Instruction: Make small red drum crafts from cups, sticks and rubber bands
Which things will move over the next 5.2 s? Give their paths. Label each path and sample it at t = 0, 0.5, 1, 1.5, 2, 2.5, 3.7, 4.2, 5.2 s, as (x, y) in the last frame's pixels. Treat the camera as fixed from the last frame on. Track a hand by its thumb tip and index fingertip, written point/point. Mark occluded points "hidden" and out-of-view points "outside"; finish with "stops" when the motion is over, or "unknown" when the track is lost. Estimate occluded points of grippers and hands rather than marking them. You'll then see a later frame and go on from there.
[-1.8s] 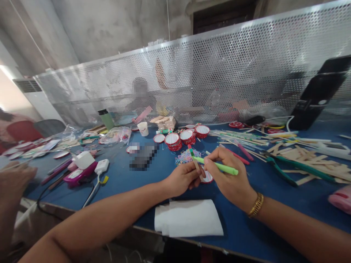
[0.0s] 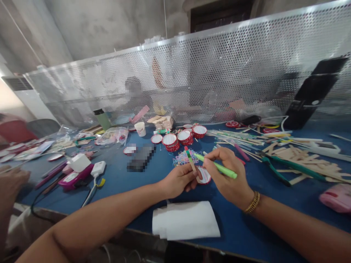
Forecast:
light green marker: (215, 165) (217, 168) (214, 172) (213, 158) (217, 170) stops
left hand: (202, 170)/(199, 179) (203, 170)/(199, 179) (202, 170)/(198, 182) (206, 163)/(202, 174) stops
right hand: (208, 160)/(209, 164) (208, 161)/(210, 166) (206, 167)/(208, 170) (203, 154)/(205, 158) (208, 167)/(209, 164) stops

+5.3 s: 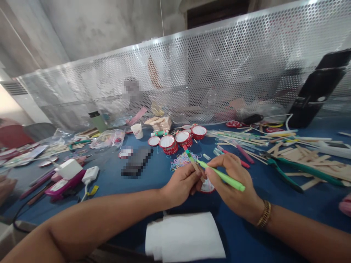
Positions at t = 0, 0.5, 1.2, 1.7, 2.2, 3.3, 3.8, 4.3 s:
light green marker: (219, 174) (219, 175) (219, 176) (220, 175) (220, 169) (213, 168) (225, 165) (222, 172)
left hand: (205, 169)/(201, 179) (205, 169)/(201, 181) (206, 170)/(201, 181) (206, 170)/(201, 181) (204, 168)/(202, 181) (205, 178)/(202, 180) (211, 171)/(205, 179) (210, 171)/(203, 179)
right hand: (209, 169)/(211, 171) (209, 169)/(210, 170) (208, 170)/(210, 170) (208, 169)/(210, 170) (207, 167)/(205, 164) (202, 174)/(199, 160) (220, 165)/(207, 155) (215, 168)/(216, 171)

